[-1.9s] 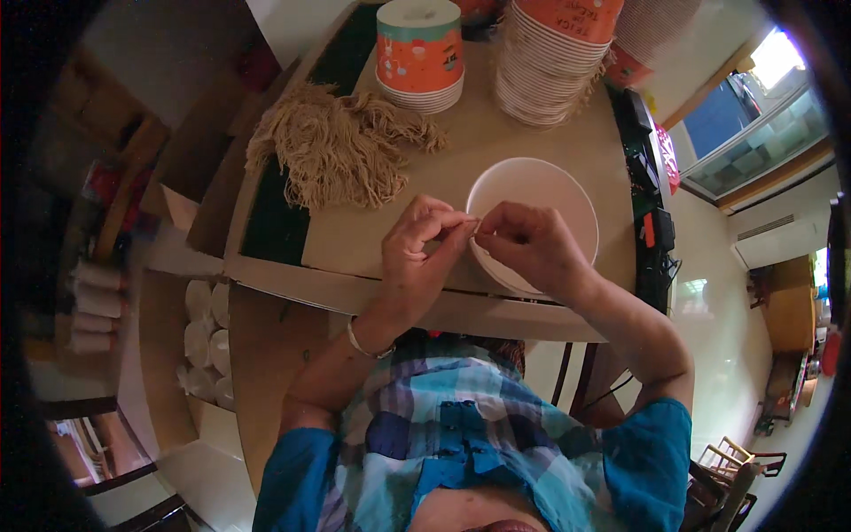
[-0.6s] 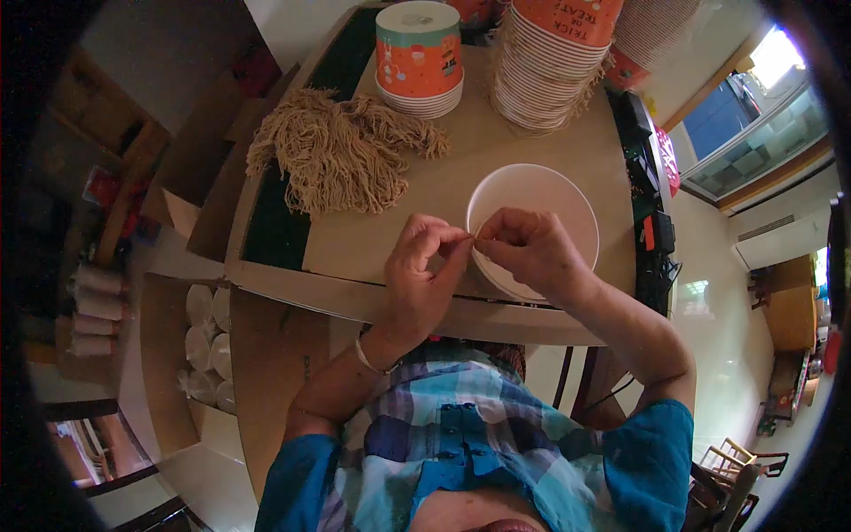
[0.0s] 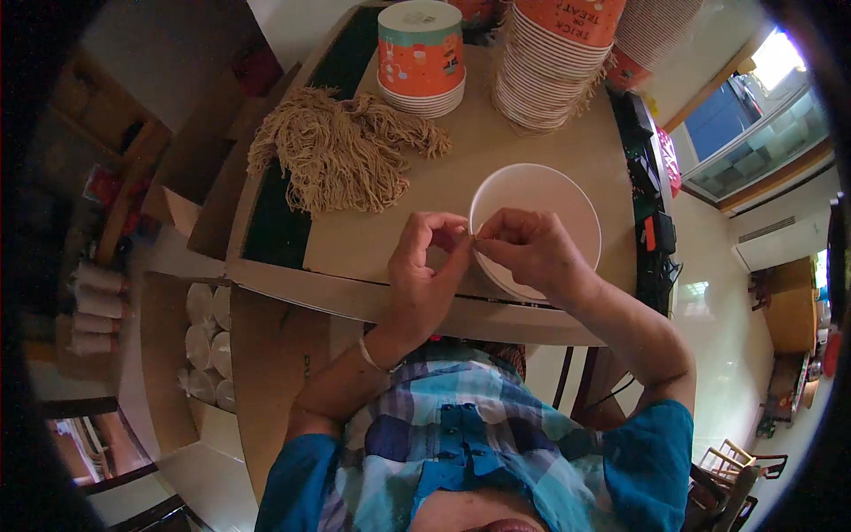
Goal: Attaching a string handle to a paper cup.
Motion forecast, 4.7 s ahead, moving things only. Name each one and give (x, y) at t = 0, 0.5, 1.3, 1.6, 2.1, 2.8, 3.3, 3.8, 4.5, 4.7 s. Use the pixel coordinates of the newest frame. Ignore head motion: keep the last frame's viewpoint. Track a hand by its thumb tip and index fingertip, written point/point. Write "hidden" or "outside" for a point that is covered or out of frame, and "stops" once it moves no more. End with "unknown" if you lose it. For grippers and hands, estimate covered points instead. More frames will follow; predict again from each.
left hand: (465, 239)/(460, 224) (455, 249)/(454, 239) (463, 256)/(467, 238) (463, 255)/(468, 239) (469, 255)/(470, 242) (467, 244)/(469, 231) (469, 244)/(465, 234) (468, 242)/(467, 231) stops
right hand: (479, 246)/(483, 246) (482, 244)/(482, 247) (479, 248)/(480, 248) (479, 249)/(480, 248) (487, 250)/(485, 245) (493, 243)/(493, 226) (490, 246)/(491, 237) (487, 241)/(489, 234) (487, 242)/(484, 243) (488, 241)/(484, 242)

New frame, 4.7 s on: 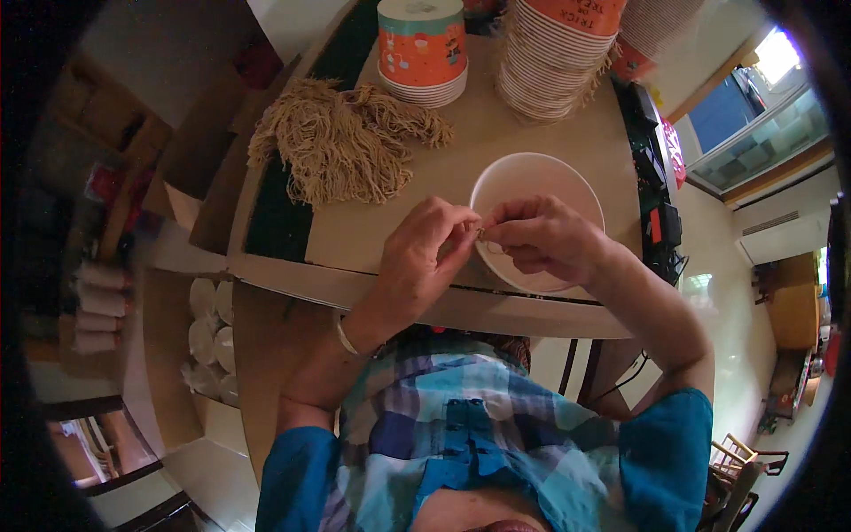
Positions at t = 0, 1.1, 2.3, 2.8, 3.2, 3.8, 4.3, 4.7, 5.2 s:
left hand: (470, 237)/(476, 221) (455, 252)/(468, 242) (471, 241)/(472, 231) (479, 245)/(476, 227) (484, 252)/(478, 233) (478, 243)/(476, 236) stops
right hand: (492, 232)/(488, 233) (487, 239)/(484, 246) (489, 236)/(493, 225) (493, 233)/(498, 228) (496, 232)/(501, 228) (502, 225)/(502, 223) (501, 238)/(499, 229) (501, 225)/(503, 233) (502, 246)/(497, 225)

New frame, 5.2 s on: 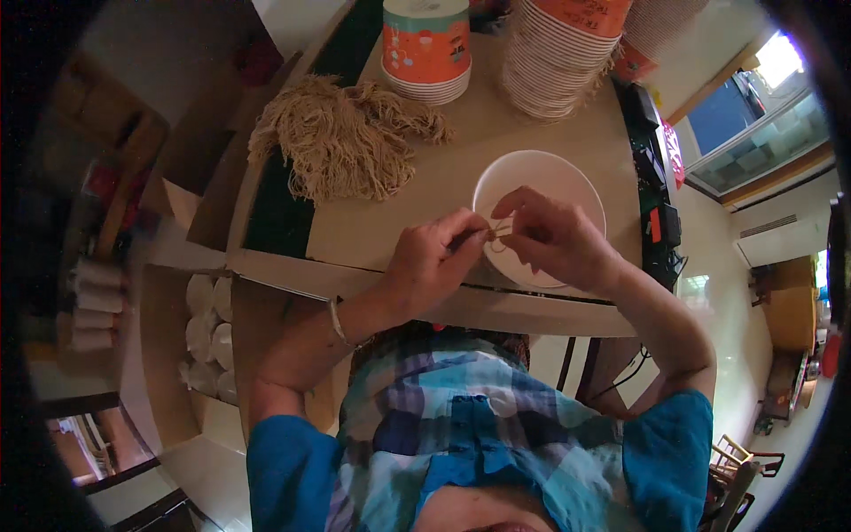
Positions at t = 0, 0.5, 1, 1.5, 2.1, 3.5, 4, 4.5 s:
piece of tan twine: (499, 235) (495, 242) (494, 242) (491, 242) (489, 242) (480, 248) (475, 243) (496, 248)
left hand: (478, 237)/(481, 231) (480, 237)/(480, 232) (476, 244)/(479, 230) (475, 246)/(473, 235) (462, 252)/(458, 246) (473, 258)/(468, 255) (481, 251)/(480, 235) (482, 253)/(485, 244)
right hand: (504, 243)/(499, 223) (502, 235)/(502, 231) (501, 234)/(503, 234) (498, 240)/(508, 241) (503, 242)/(518, 244) (484, 248)/(501, 244) (483, 238)/(497, 234) (495, 225)/(492, 214)

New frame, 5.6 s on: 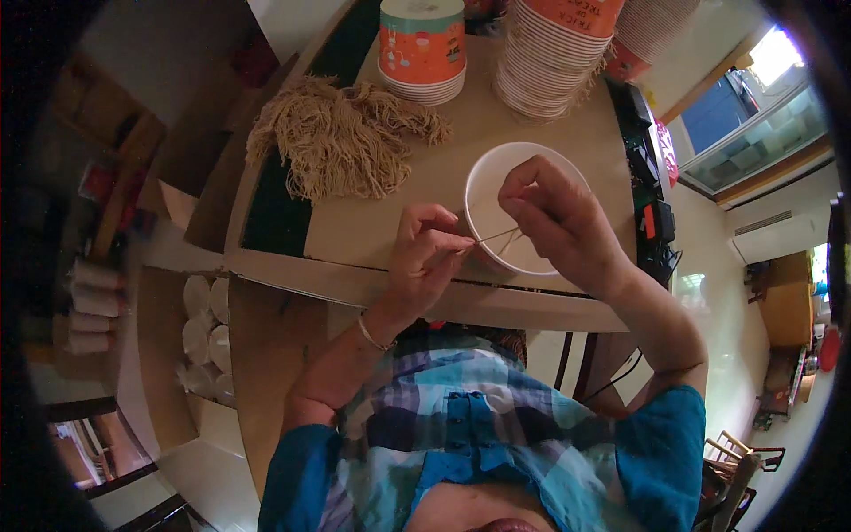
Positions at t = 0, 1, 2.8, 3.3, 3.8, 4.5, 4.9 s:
piece of tan twine: (503, 237) (530, 246) (521, 193) (565, 223) (484, 160) (495, 176) (488, 170)
left hand: (463, 250)/(466, 246) (478, 269)/(498, 258) (512, 194)/(508, 188) (456, 170)/(460, 167) (464, 172)/(466, 164) (438, 138)/(437, 149) (462, 146)/(465, 180)
right hand: (511, 207)/(510, 202) (537, 209)/(537, 205) (533, 206)/(519, 208) (580, 194)/(572, 171) (486, 182)/(477, 151) (506, 178)/(507, 186) (507, 176)/(503, 182)

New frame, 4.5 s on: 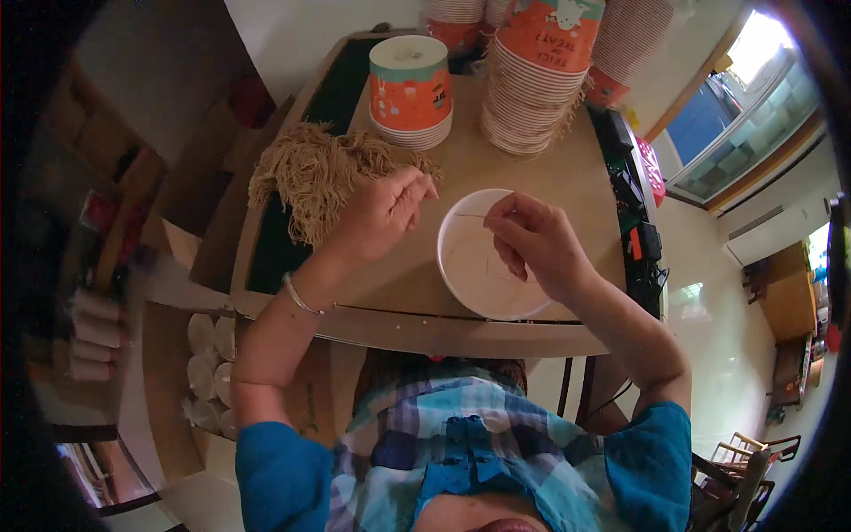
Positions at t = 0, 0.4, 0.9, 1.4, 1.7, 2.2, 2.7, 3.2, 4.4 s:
orange paper cup with white interior: (500, 254) (500, 254) (500, 254) (500, 254) (500, 254) (507, 260) (520, 263) stops
piece of tan twine: (481, 219) (474, 215) (471, 226) (463, 223) (463, 220) (471, 230) (476, 238) (475, 237) (503, 287)
left hand: (428, 187)/(428, 196) (449, 194)/(454, 224) (457, 207)/(451, 224) (460, 212)/(451, 219) (455, 208)/(448, 210) (451, 232)/(445, 232) (458, 242)/(445, 249) (458, 241)/(446, 253) (452, 241)/(463, 218)
right hand: (491, 220)/(493, 228) (491, 219)/(488, 225) (485, 232)/(483, 234) (466, 231)/(466, 225) (471, 224)/(472, 235) (480, 234)/(478, 242) (483, 243)/(479, 250) (482, 240)/(477, 246) (475, 232)/(470, 239)

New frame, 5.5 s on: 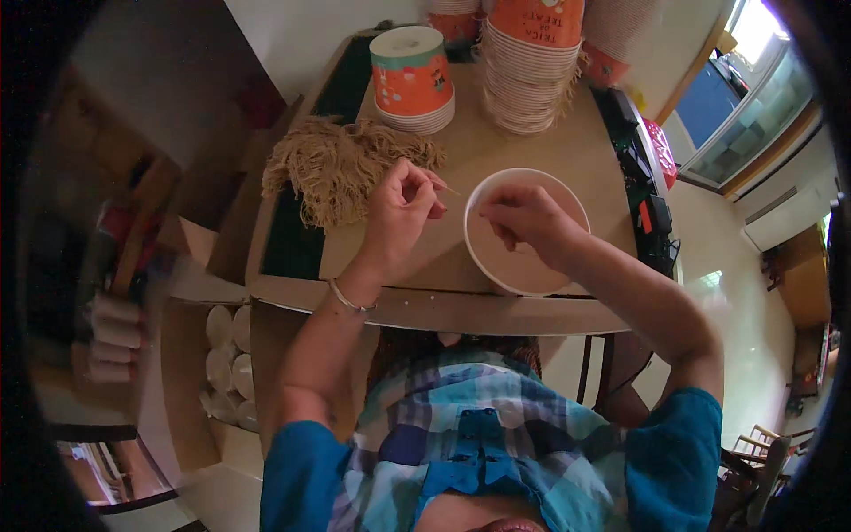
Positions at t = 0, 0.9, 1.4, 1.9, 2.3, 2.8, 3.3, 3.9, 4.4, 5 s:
piece of tan twine: (460, 197) (484, 176) (491, 198) (487, 206) (489, 227) (503, 228) (495, 228) (470, 203) (477, 193) (497, 187)
left hand: (431, 182)/(429, 187) (477, 176)/(472, 166) (472, 222)/(472, 209) (486, 229)/(482, 214) (483, 231)/(480, 218) (451, 213)/(455, 190) (472, 226)/(472, 217) (450, 205)/(449, 206) (466, 187)/(488, 149) (479, 193)/(494, 166)
right hand: (482, 212)/(482, 222) (499, 205)/(489, 185) (498, 190)/(501, 207) (506, 199)/(498, 209) (509, 207)/(502, 219) (508, 210)/(503, 225) (502, 216)/(497, 229) (504, 218)/(502, 226) (503, 227)/(482, 201) (505, 218)/(513, 219)

